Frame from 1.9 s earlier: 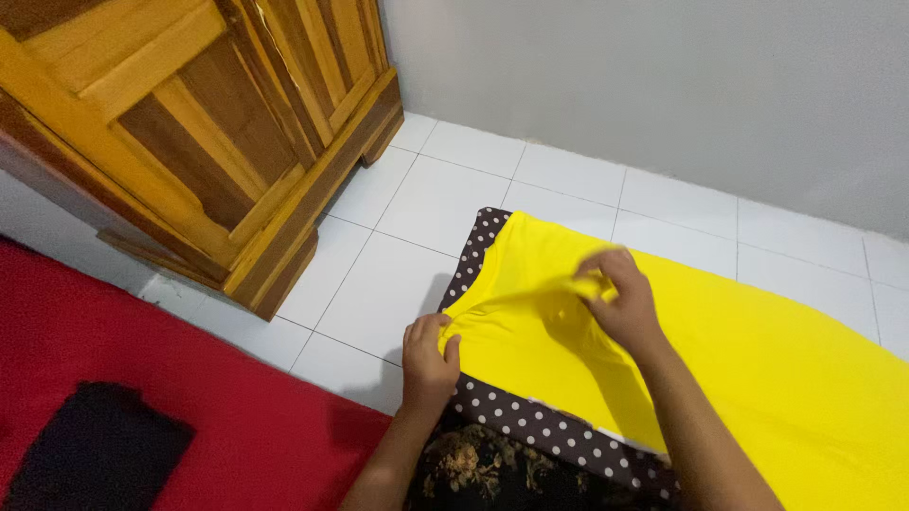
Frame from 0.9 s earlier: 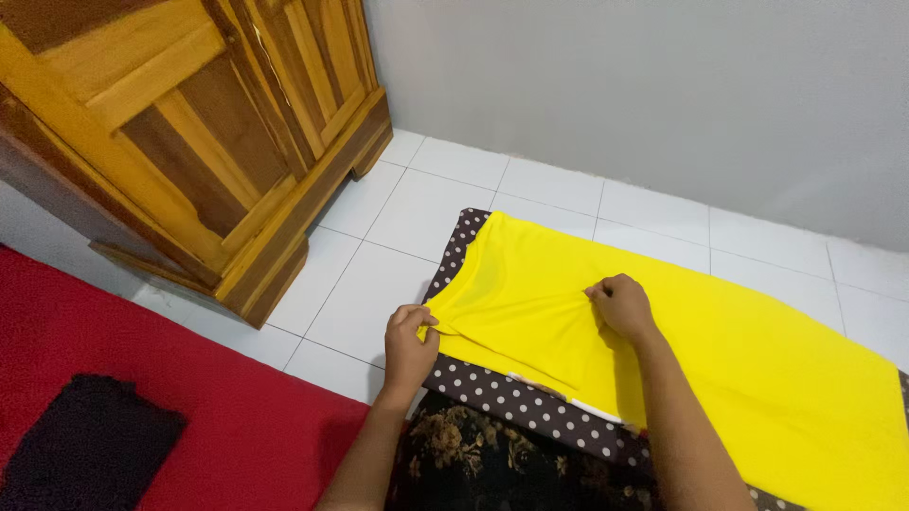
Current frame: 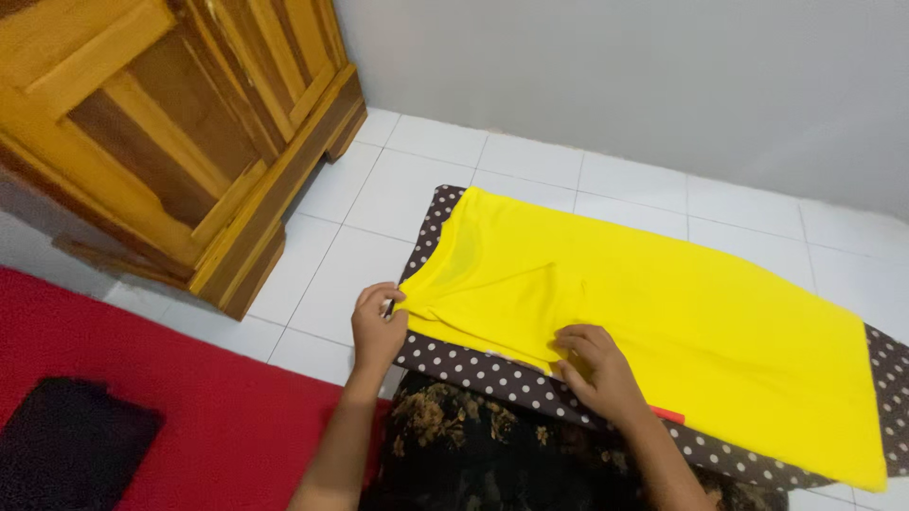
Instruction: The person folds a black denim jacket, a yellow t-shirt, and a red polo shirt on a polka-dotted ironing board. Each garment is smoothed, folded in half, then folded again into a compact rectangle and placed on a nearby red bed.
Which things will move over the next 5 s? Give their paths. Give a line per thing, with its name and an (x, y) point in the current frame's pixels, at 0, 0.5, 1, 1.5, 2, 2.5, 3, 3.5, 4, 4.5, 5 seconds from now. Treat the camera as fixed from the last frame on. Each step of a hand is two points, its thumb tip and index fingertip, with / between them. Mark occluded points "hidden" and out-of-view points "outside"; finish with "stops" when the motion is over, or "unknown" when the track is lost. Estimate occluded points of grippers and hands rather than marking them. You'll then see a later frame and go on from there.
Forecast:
yellow printed t-shirt: (632, 312) (632, 317) (628, 317) (634, 316) (629, 314) (641, 318) (633, 317) (633, 305) (634, 319) (635, 333) (636, 334)
left hand: (398, 308)/(400, 297) (600, 356)/(588, 303) (471, 297)/(457, 269) (432, 303)/(406, 299) (424, 317)/(399, 323) (490, 218)/(479, 192) (491, 184)/(474, 193) (479, 169)/(478, 154) (482, 232)/(465, 225) (469, 234)/(462, 225) (466, 215)/(459, 211)
right hand: (561, 362)/(559, 343) (687, 398)/(714, 358) (823, 412)/(884, 421) (842, 408)/(874, 438) (849, 418)/(890, 431) (693, 250)/(695, 243) (701, 246)/(717, 264) (778, 283)/(770, 270) (763, 325)/(755, 304) (880, 323)/(876, 315) (859, 320)/(858, 318)

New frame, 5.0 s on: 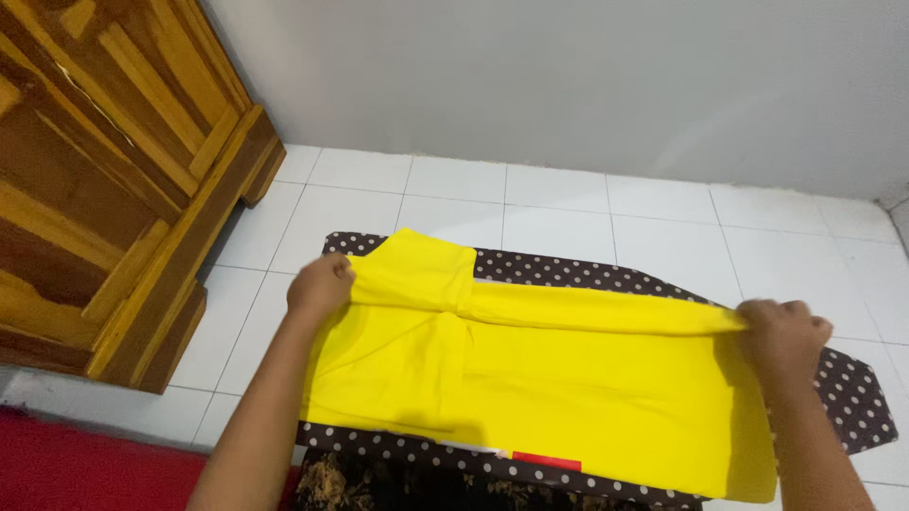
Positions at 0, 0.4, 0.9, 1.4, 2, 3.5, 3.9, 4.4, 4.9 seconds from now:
yellow printed t-shirt: (540, 369) (532, 374) (535, 377) (549, 380) (540, 380) (511, 373) (516, 376) (520, 375) (525, 378)
left hand: (353, 273)/(347, 268) (336, 311)/(337, 311) (331, 328)/(329, 326) (347, 326)/(340, 333) (344, 335)/(343, 348) (385, 352)/(397, 331) (387, 348)/(398, 330) (390, 360)/(393, 341) (465, 325)/(435, 289)
right hand: (743, 320)/(742, 318) (747, 372)/(744, 368) (760, 391)/(743, 378) (510, 310)/(513, 312) (459, 329)/(477, 333) (722, 395)/(717, 382) (747, 398)/(746, 393) (764, 396)/(764, 386) (605, 351)/(630, 321)

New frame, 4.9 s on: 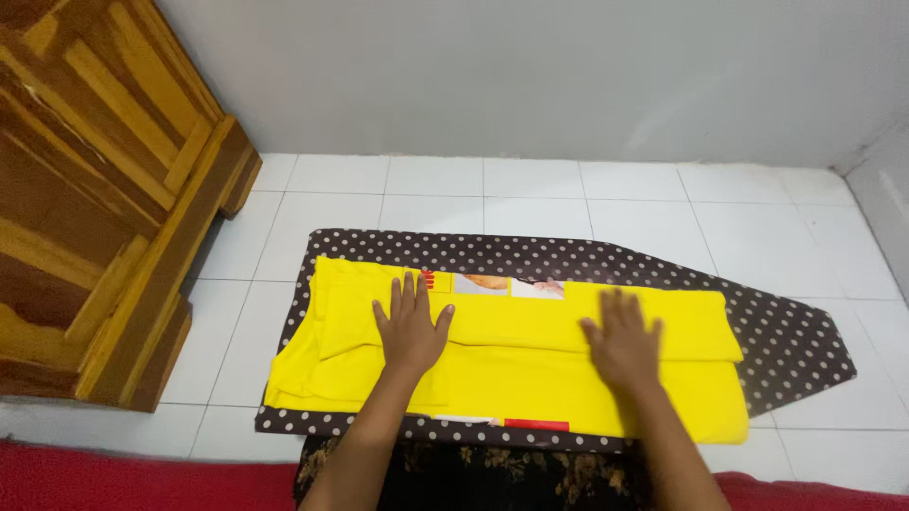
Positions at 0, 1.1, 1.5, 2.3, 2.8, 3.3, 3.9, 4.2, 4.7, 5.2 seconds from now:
yellow printed t-shirt: (511, 352) (617, 355) (555, 344) (524, 349) (520, 349) (517, 344) (525, 349) stops
left hand: (449, 307)/(418, 275) (685, 401)/(650, 341) (547, 304)/(589, 304) (453, 324)/(457, 296) (461, 340)/(453, 294) (451, 341)/(438, 292) (430, 391)/(428, 341) (428, 388)/(433, 353) (561, 376)/(565, 338) (459, 321)/(448, 291)
right hand: (585, 319)/(606, 289) (877, 296)/(866, 298) (611, 293)/(626, 273) (674, 332)/(674, 316) (576, 340)/(581, 309) (586, 345)/(598, 311) (637, 436)/(639, 426) (642, 447)/(640, 434) (591, 355)/(593, 328) (586, 341)/(598, 313)

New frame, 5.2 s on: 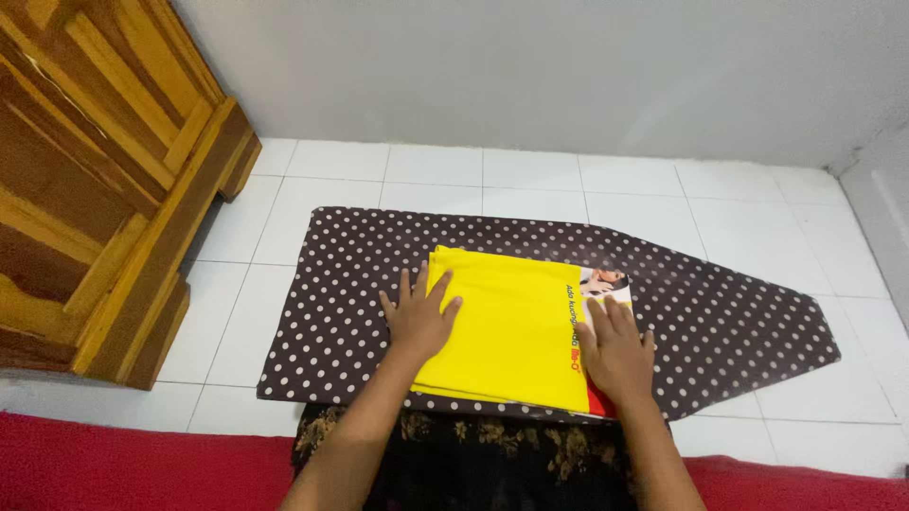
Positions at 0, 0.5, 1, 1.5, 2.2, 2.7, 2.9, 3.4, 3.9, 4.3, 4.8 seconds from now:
yellow printed t-shirt: (518, 332) (514, 338) (513, 335) (515, 335) (522, 330) (475, 317) (470, 313) (471, 320) (471, 328) (474, 329) (490, 244)
left hand: (457, 303)/(447, 275) (445, 259)/(441, 256) (549, 290)/(548, 275) (493, 287)/(477, 254) (486, 285)/(501, 268) (462, 267)/(499, 269) (429, 267)/(458, 271) (431, 314)/(412, 279) (485, 303)/(480, 272) (485, 302)/(480, 272) (481, 271)/(511, 272)
right hand: (581, 324)/(593, 299) (605, 283)/(611, 278) (610, 282)/(619, 274) (611, 282)/(620, 280) (617, 350)/(614, 329) (476, 316)/(495, 265) (435, 331)/(458, 286) (526, 321)/(536, 287) (467, 351)/(496, 307) (501, 325)/(513, 311) (493, 312)/(491, 278)

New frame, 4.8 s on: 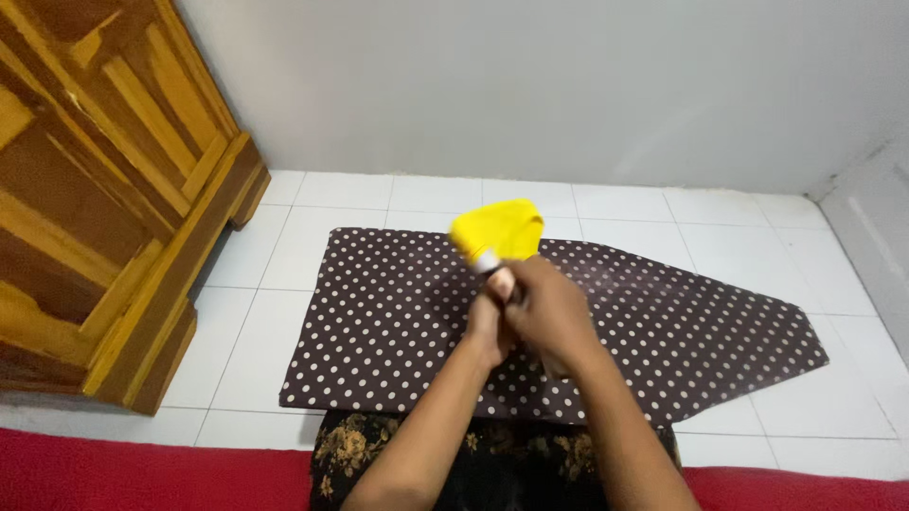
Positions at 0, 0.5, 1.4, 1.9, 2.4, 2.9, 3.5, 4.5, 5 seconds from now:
yellow printed t-shirt: (500, 248) (499, 304) (518, 328) (518, 326) (513, 329) (504, 317) (334, 304) outside outside
left hand: (491, 275)/(519, 278) (466, 273)/(504, 248) (458, 280)/(457, 280) (462, 277)/(455, 266) (463, 300)/(447, 276) (435, 295)/(451, 299) (265, 331)/(294, 310) outside outside
right hand: (506, 307)/(502, 276) (559, 318)/(562, 303) (593, 310)/(596, 320) (572, 309)/(604, 282) (546, 319)/(577, 294) (550, 313)/(550, 313) (388, 269)/(382, 273) outside outside

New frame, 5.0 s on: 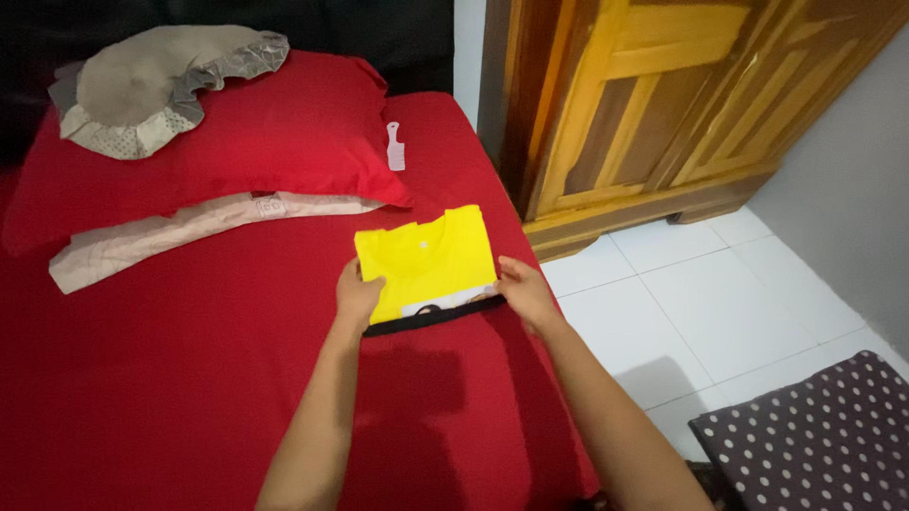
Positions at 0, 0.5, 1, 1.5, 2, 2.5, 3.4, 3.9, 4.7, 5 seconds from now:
left hand: (382, 274)/(372, 251) (396, 271)/(384, 245) (399, 280)/(384, 255) (453, 273)/(442, 242) (819, 393)/(825, 346) outside unknown
right hand: (494, 282)/(499, 257) (438, 274)/(444, 238) (450, 261)/(453, 243) (590, 296)/(600, 259) outside outside unknown

